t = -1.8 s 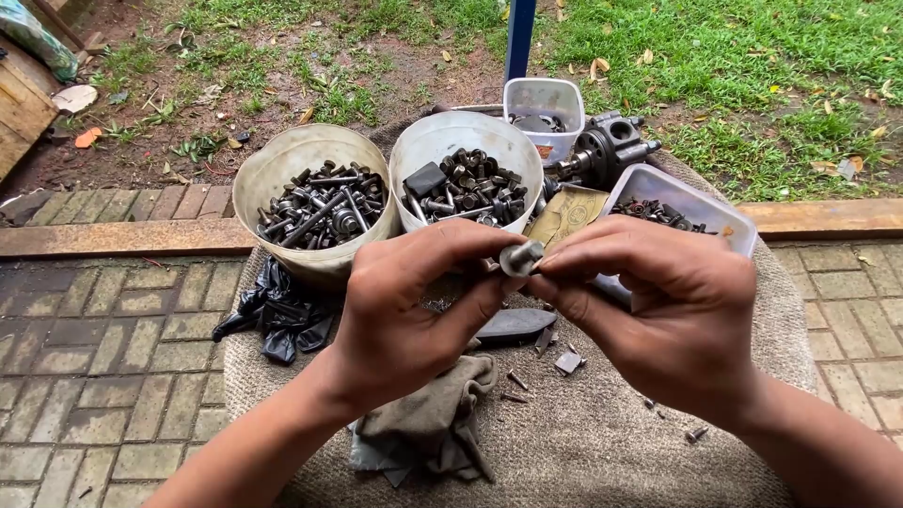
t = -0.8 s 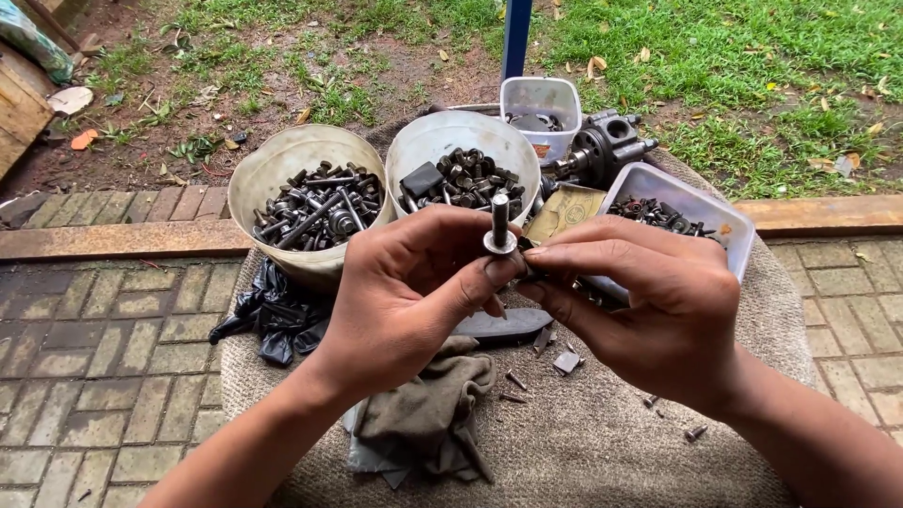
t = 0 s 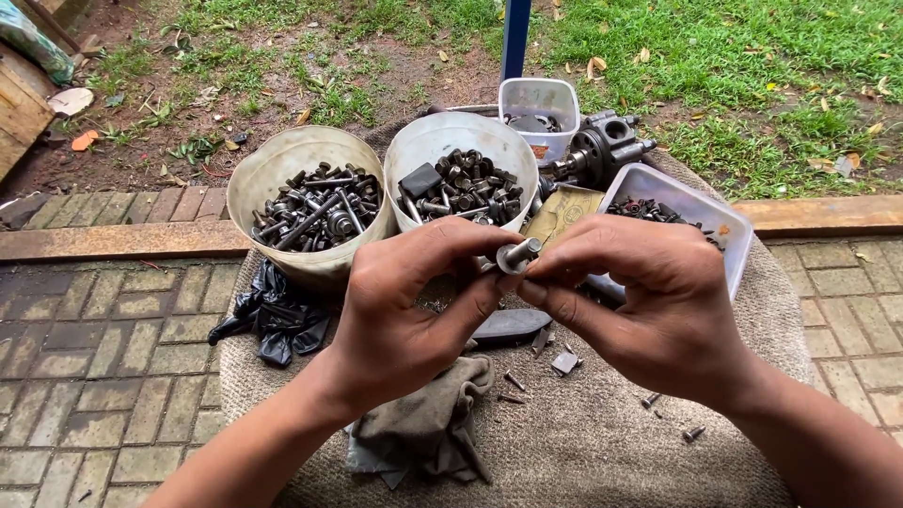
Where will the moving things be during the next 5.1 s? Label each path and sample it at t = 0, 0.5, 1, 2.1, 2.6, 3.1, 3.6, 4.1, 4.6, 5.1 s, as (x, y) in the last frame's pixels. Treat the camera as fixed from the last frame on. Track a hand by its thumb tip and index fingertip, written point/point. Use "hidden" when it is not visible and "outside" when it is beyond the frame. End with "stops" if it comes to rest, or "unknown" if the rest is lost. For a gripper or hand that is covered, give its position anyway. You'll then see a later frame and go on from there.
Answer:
steel bolt with washer: (518, 255) (518, 269) (529, 288) (543, 290) stops
small piece of sandpaper: (534, 250) (540, 252) (544, 279) hidden hidden (564, 287) (561, 284) (559, 282) (556, 279) (548, 303)
left hand: (510, 275)/(516, 244) (515, 277)/(521, 249) (522, 288)/(535, 263) (524, 293)/(536, 275) (525, 298)/(537, 277) (522, 293)/(535, 273) (525, 297)/(534, 278) (524, 292)/(528, 276) (525, 298)/(533, 279) (532, 304)/(535, 289)
right hand: (519, 289)/(526, 277) (547, 284)/(547, 239) (556, 297)/(553, 276) (557, 291)/(607, 273) (553, 305)/(607, 291) (570, 291)/(640, 288) (556, 296)/(626, 295) (552, 303)/(620, 308) (561, 287)/(630, 293) (556, 297)/(630, 313)

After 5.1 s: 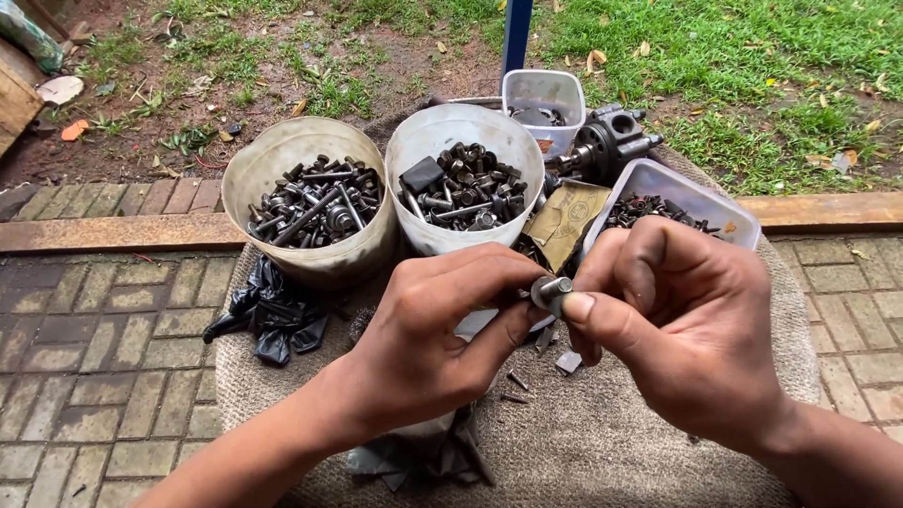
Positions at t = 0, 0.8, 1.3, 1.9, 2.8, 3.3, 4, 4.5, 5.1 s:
steel bolt with washer: (550, 291) (549, 287) (572, 323) (553, 294) (555, 296) (574, 330) (559, 317) stops
small piece of sandpaper: (559, 305) (555, 305) (579, 270) (568, 310) (560, 315) (579, 270) hidden hidden hidden
left hand: (543, 306)/(546, 290) (541, 302)/(540, 289) (557, 328)/(567, 303) (554, 319)/(555, 303) (548, 313)/(550, 302) (564, 341)/(569, 319) (543, 316)/(563, 297) stops
right hand: (568, 299)/(645, 316) (568, 300)/(640, 310) (592, 269)/(669, 290) (581, 306)/(662, 323) (575, 309)/(659, 331) (594, 266)/(671, 294) (574, 325)/(657, 346) (582, 307)/(664, 342) (568, 315)/(653, 353)

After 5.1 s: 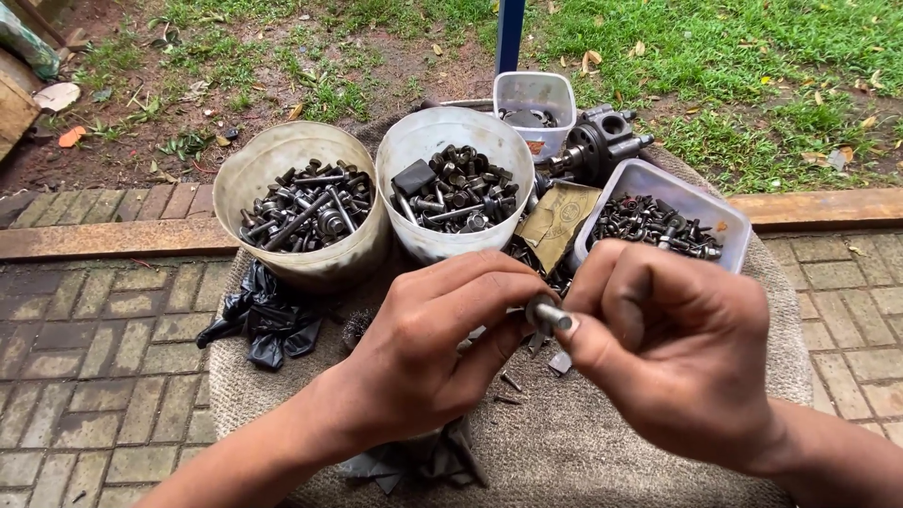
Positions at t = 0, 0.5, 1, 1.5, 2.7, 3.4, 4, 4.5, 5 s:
steel bolt with washer: (550, 315) (545, 300) (544, 306) (552, 323) (555, 330) (566, 326) stops
right hand: (555, 316)/(638, 352) (559, 296)/(639, 329) (552, 303)/(638, 344) (585, 266)/(650, 300) (566, 344)/(571, 316) (533, 324)/(550, 292) (533, 326)/(557, 297) (541, 323)/(552, 295) (545, 329)/(563, 295)

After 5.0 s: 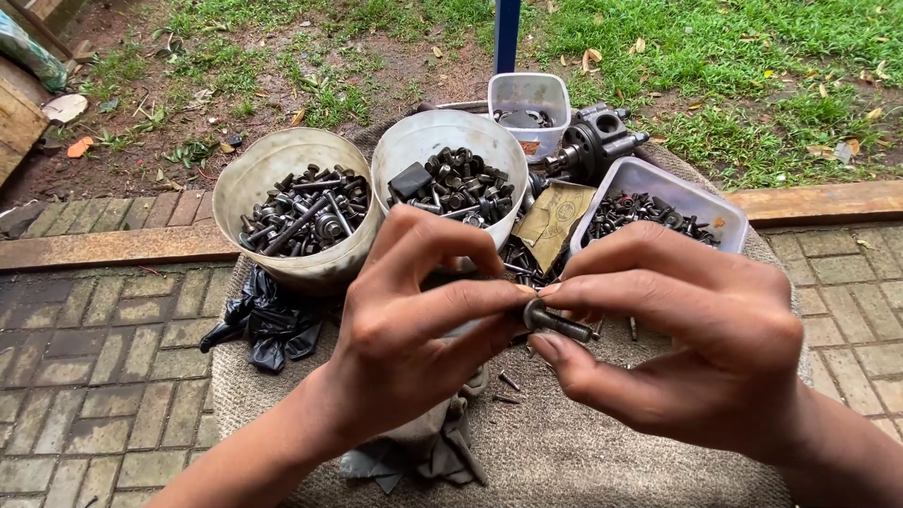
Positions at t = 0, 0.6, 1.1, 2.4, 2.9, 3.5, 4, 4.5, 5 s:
steel bolt with washer: (555, 322) (524, 307) (536, 299) (543, 307) (548, 313) (552, 315) (555, 314) (536, 304) (525, 292)
left hand: (531, 317)/(529, 288) (511, 292)/(522, 279) (517, 290)/(528, 276) (516, 298)/(529, 288) (520, 306)/(537, 294) (521, 308)/(537, 302) (517, 310)/(538, 300) (513, 314)/(527, 286) (511, 302)/(520, 279)
right hand: (532, 326)/(549, 292) (539, 334)/(544, 311) (532, 317)/(578, 300) (548, 304)/(623, 295) (550, 309)/(626, 295) (554, 318)/(630, 304) (558, 308)/(640, 296) (552, 313)/(572, 286) (550, 286)/(560, 285)

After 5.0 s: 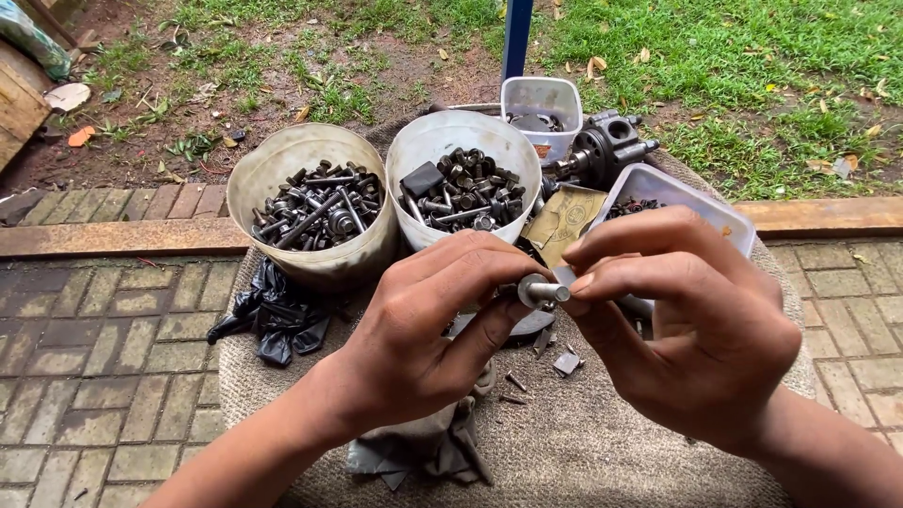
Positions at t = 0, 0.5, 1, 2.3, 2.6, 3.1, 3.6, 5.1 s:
steel bolt with washer: (543, 292) (546, 292) (552, 293) (561, 301) (562, 302) (575, 319) (577, 314) (574, 308)
small piece of sandpaper: (564, 275) (554, 279) (555, 278) (566, 289) (569, 293) (575, 301) (579, 299) hidden
left hand: (530, 301)/(539, 279) (527, 302)/(541, 278) (530, 301)/(540, 277) (533, 294)/(551, 280) (532, 296)/(553, 283) (532, 312)/(563, 291) (537, 310)/(569, 295) (535, 299)/(556, 287)
right hand: (568, 287)/(579, 286) (548, 304)/(572, 287) (555, 300)/(560, 291) (570, 309)/(596, 288) (564, 313)/(589, 297) (582, 310)/(622, 295) (586, 309)/(635, 292) (577, 317)/(632, 286)

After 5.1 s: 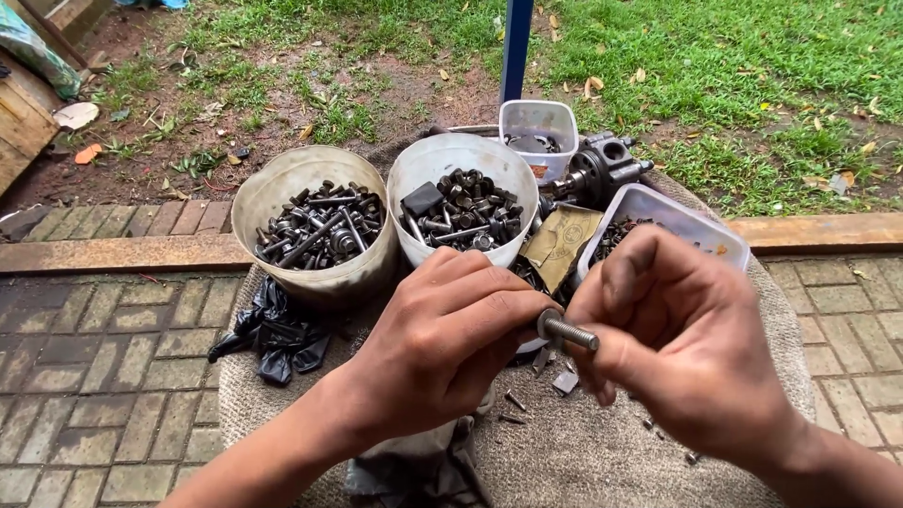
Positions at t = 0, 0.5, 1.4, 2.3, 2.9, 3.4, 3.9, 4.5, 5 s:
right hand: (569, 339)/(622, 308) (570, 339)/(628, 308) (573, 330)/(634, 305) (571, 337)/(631, 312) (565, 343)/(631, 321) (572, 338)/(630, 319) (575, 335)/(639, 322) (567, 332)/(626, 321) (567, 331)/(623, 323)

